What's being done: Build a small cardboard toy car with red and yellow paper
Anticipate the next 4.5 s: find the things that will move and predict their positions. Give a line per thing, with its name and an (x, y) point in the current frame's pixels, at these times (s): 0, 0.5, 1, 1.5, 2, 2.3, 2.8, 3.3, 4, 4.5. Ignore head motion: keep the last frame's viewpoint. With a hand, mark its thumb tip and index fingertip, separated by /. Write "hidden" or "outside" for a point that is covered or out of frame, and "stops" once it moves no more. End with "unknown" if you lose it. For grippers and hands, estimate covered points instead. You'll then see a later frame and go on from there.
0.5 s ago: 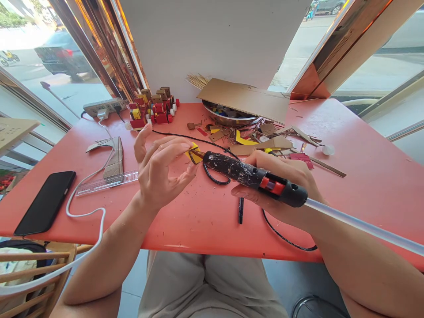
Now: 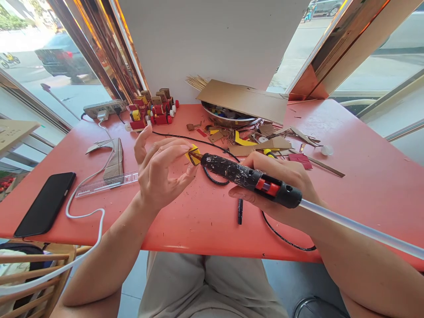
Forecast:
small yellow cardboard box: (195, 155) (194, 155) (194, 154) (194, 153) (194, 154) (191, 154) (189, 151) (188, 153) (181, 155) (188, 156)
black hot glue gun: (247, 178) (248, 178) (249, 176) (249, 177) (251, 177) (251, 175) (261, 155) (265, 157) (265, 159) (264, 161)
left hand: (191, 161)/(190, 154) (190, 160)/(189, 153) (192, 158)/(188, 152) (190, 158)/(190, 153) (194, 160)/(183, 153) (196, 162)/(181, 148) (182, 149)/(184, 132) (184, 153)/(186, 131) (174, 153)/(187, 121) (180, 155)/(191, 132)
right hand: (222, 182)/(240, 184) (221, 183)/(241, 183) (226, 183)/(245, 181) (224, 180)/(246, 185) (225, 182)/(252, 184) (228, 180)/(248, 179) (247, 167)/(236, 182) (250, 171)/(246, 186) (251, 175)/(240, 180) (239, 178)/(243, 182)

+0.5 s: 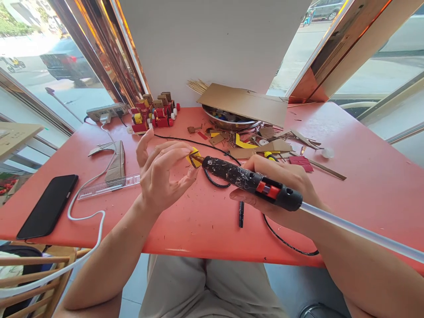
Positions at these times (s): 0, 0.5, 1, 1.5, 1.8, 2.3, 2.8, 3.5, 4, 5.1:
small yellow cardboard box: (195, 158) (195, 157) (195, 156) (195, 157) (192, 157) (190, 154) (189, 156) (182, 158) (189, 159) (192, 157)
black hot glue gun: (248, 181) (249, 179) (250, 180) (251, 180) (251, 178) (262, 158) (266, 160) (266, 162) (264, 165) (253, 170)
left hand: (191, 162)/(190, 156) (193, 161)/(189, 155) (191, 160)/(192, 156) (195, 163)/(184, 156) (197, 165)/(182, 151) (183, 153)/(185, 135) (185, 156)/(187, 134) (176, 156)/(188, 125) (182, 158)/(192, 135) (186, 159)/(185, 133)
right hand: (222, 186)/(241, 186) (227, 186)/(245, 184) (225, 183)/(247, 188) (226, 185)/(253, 187) (229, 183)/(249, 182) (248, 170)/(237, 184) (251, 174)/(247, 188) (252, 179)/(241, 183) (240, 181)/(244, 185) (233, 179)/(251, 184)

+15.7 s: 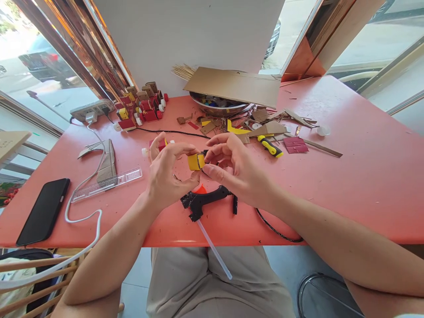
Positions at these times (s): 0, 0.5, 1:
small yellow cardboard box: (196, 163) (200, 164) (205, 164)
left hand: (201, 171)/(190, 150) (204, 171)/(200, 157) (207, 172)/(206, 159)
right hand: (198, 166)/(203, 150) (201, 166)/(203, 144) (198, 166)/(201, 133)

